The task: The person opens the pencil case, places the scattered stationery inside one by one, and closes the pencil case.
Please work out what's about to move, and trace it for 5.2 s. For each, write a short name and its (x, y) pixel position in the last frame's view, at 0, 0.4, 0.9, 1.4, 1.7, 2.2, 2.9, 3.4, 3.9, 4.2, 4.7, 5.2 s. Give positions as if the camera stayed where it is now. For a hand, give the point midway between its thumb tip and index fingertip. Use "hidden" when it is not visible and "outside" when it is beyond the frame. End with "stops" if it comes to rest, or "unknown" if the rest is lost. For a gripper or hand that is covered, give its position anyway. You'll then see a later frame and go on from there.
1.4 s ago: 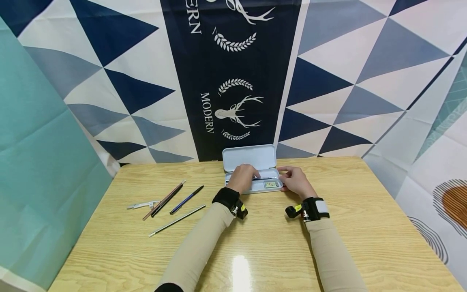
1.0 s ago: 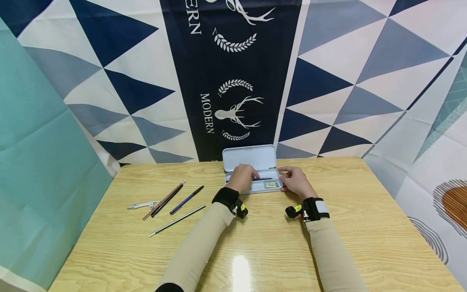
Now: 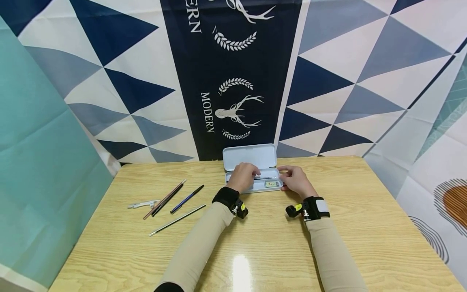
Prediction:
left hand: (263, 175) (265, 173) (266, 174) (263, 178) (265, 184) (260, 185) (246, 187) (232, 190) (216, 193) (212, 190) (205, 185) (202, 191)

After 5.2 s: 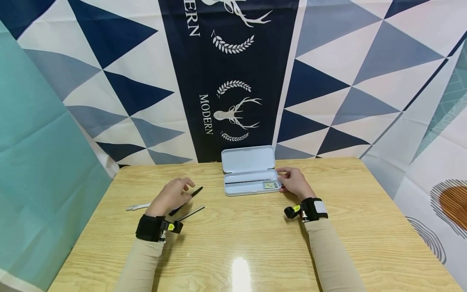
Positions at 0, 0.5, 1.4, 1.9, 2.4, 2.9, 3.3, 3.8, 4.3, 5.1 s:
blue and black pen: (189, 199) (189, 199) (183, 201) (184, 200) (184, 198) (185, 189) (187, 184) (185, 177) (182, 175) (186, 175)
left hand: (201, 192) (195, 199) (193, 201) (193, 201) (193, 199) (194, 191) (194, 185) (195, 176) stops

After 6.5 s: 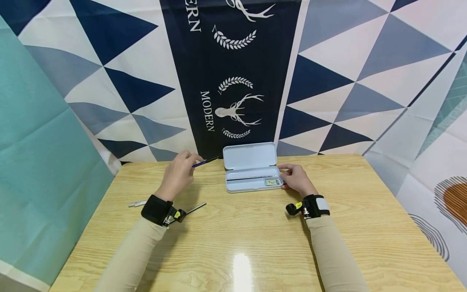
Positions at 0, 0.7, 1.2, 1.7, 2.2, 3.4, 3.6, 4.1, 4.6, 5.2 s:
blue and black pen: (197, 165) (207, 166) (218, 167) (224, 167) (232, 166) (249, 167) (251, 167) (251, 170) (250, 173) (250, 176)
left hand: (204, 165) (214, 167) (224, 166) (229, 168) (237, 167) (253, 167) (255, 167) (255, 170) (254, 174) (254, 175)

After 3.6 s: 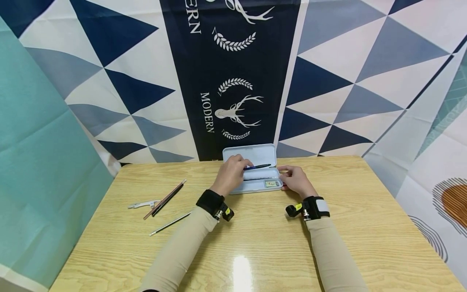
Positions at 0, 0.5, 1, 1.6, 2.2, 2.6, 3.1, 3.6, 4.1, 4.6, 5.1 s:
blue and black pen: (251, 168) (252, 171) (250, 174) stops
left hand: (255, 168) (255, 170) (254, 175) stops

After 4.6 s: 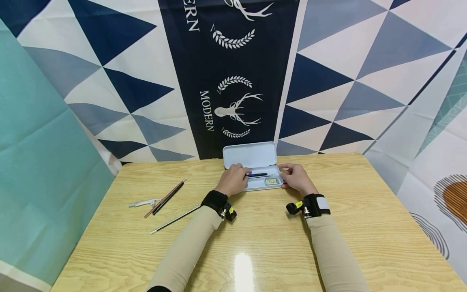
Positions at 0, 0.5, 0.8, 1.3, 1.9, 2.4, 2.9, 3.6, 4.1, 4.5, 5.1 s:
left hand: (256, 174) (256, 173) (257, 172) (253, 173) (246, 177) (242, 181) (239, 185) (230, 191) (224, 190) (213, 185) (195, 180)

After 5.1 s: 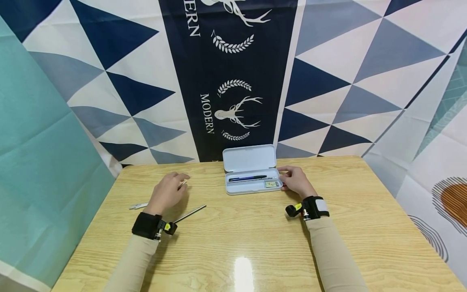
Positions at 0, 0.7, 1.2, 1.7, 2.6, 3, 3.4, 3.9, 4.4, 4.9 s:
pinkish-brown pencil: (180, 187) (180, 187) (180, 187) (180, 187) (169, 193) (168, 193) (168, 194) (168, 194) (168, 190) (167, 185)
left hand: (195, 182) (184, 187) (179, 192) (177, 195) (178, 197) (178, 196) (178, 196) (178, 196) (180, 192) (180, 183)

